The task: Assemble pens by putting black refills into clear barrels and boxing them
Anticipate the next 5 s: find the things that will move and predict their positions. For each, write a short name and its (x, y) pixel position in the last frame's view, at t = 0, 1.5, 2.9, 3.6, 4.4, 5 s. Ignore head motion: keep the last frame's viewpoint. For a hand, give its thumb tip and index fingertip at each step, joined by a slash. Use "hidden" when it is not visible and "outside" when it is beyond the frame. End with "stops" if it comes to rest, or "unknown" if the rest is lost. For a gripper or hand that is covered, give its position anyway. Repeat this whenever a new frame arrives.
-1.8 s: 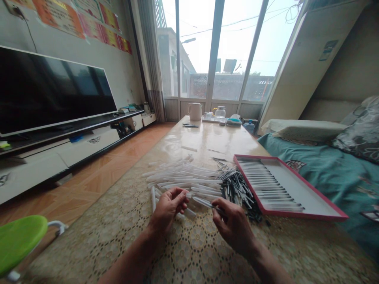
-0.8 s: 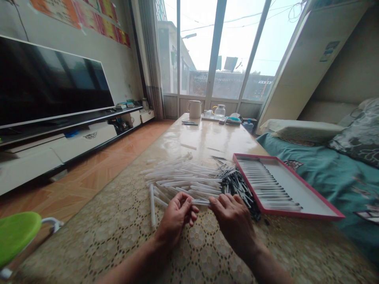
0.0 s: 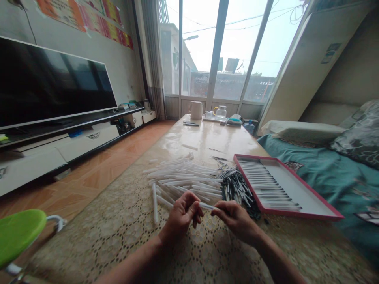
clear pen with black refill: (205, 206) (281, 207) stops
clear pen barrel: (155, 204) (155, 204) hidden (190, 190) (187, 189) (197, 194)
black pen refill: hidden hidden (224, 202) (221, 196) (212, 200) (225, 203)
left hand: (201, 201)/(197, 205) (192, 193)/(191, 192) unknown
right hand: (212, 210)/(213, 219) (272, 196)/(266, 196) (222, 207)/(228, 213) (225, 202)/(227, 208) (221, 204)/(224, 210) (233, 194)/(226, 197)

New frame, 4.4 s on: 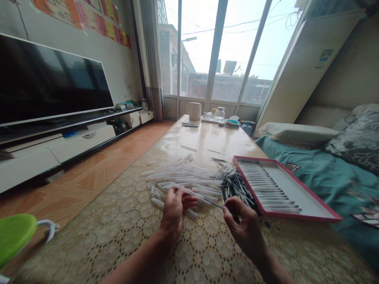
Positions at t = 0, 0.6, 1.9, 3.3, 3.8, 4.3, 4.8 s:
clear pen barrel: (189, 192) (200, 198) (191, 194) (195, 194) stops
black pen refill: (214, 204) (227, 207) hidden hidden hidden hidden hidden
left hand: (186, 186)/(185, 189) (205, 196)/(202, 196) (193, 191)/(191, 191) (198, 193)/(195, 191) stops
right hand: (224, 208)/(226, 214) (236, 198)/(228, 200) (235, 184)/(230, 185) (212, 200)/(213, 200) (215, 198)/(213, 201) (214, 201)/(213, 206) (215, 199)/(215, 210)

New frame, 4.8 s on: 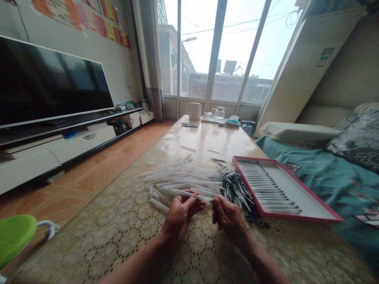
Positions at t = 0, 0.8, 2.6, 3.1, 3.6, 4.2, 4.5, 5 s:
clear pen barrel: (194, 196) (194, 196) (211, 192) (211, 192) (211, 192) (208, 197) (209, 201) (202, 205)
left hand: (198, 194)/(195, 193) (199, 193)/(195, 193) (181, 186)/(182, 182) (158, 199)/(166, 198) unknown
right hand: (214, 200)/(213, 212) (214, 200)/(212, 210) (217, 200)/(214, 198) (217, 201)/(214, 199) (217, 201)/(214, 199) (219, 204)/(214, 201) (221, 208)/(217, 208) (213, 210)/(211, 211)

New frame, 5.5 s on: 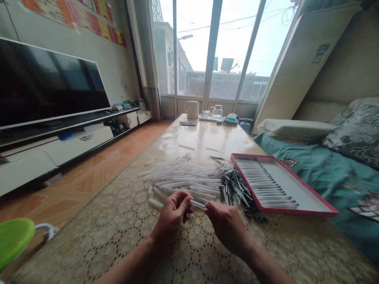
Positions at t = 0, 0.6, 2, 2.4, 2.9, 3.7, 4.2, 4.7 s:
clear pen barrel: (199, 205) (202, 193) (279, 201) stops
clear pen barrel: hidden hidden (191, 196) (192, 195) (187, 195) (186, 193) (186, 193) (180, 190)
black pen refill: hidden hidden hidden hidden hidden (236, 182) (238, 180) (214, 187)
left hand: (193, 197)/(191, 201) (190, 193)/(189, 187) (181, 187)/(180, 188) (197, 200)/(197, 202) (188, 191)/(193, 194) (185, 191)/(185, 191) (184, 191)/(184, 190) (178, 189)/(178, 188)
right hand: (207, 209)/(208, 218) (210, 200)/(210, 210) (222, 194)/(219, 194) (217, 197)/(215, 197) (227, 194)/(224, 196) (240, 188)/(240, 186) (244, 184)/(245, 186) (236, 184)/(234, 185)

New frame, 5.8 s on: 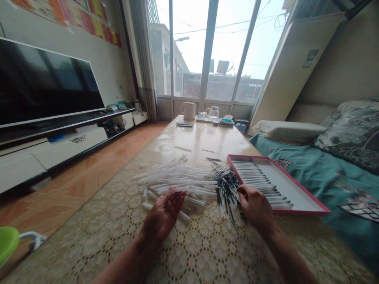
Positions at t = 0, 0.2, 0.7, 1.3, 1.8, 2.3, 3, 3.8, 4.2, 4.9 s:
clear pen barrel: (179, 189) (180, 191) (180, 192) (183, 193) (182, 193) (182, 194) (184, 197) stops
left hand: (172, 193)/(174, 189) (175, 193)/(176, 190) (176, 194)/(175, 191) (177, 194)/(177, 192) (177, 194)/(177, 192) (177, 194)/(176, 192) (185, 196)/(182, 194) (189, 197)/(185, 196) (190, 198)/(187, 197) (190, 199)/(188, 198)
right hand: (239, 192)/(235, 193) (246, 200)/(242, 200) (246, 199)/(239, 193) (238, 197)/(237, 195) (241, 195)/(236, 196) (241, 195)/(237, 196) (207, 204)/(208, 202) (204, 205)/(206, 204) (209, 199)/(207, 213) (207, 203)/(207, 216)

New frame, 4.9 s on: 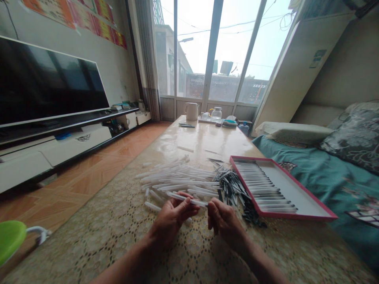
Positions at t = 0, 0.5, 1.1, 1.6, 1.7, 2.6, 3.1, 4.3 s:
clear pen barrel: (188, 199) (188, 199) (189, 199) (193, 198) (193, 198) (213, 189) (213, 203) (210, 199)
left hand: (192, 199)/(190, 199) (192, 199)/(190, 198) (192, 199)/(190, 198) (189, 196)/(187, 195) (189, 196)/(187, 197) (184, 205)/(190, 203) (190, 208)/(197, 201) (192, 211)/(194, 211)
right hand: (208, 204)/(209, 217) (208, 204)/(208, 213) (208, 204)/(208, 215) (215, 199)/(215, 212) (215, 198)/(217, 214) (218, 199)/(215, 196) (223, 207)/(224, 213) (220, 206)/(220, 212)

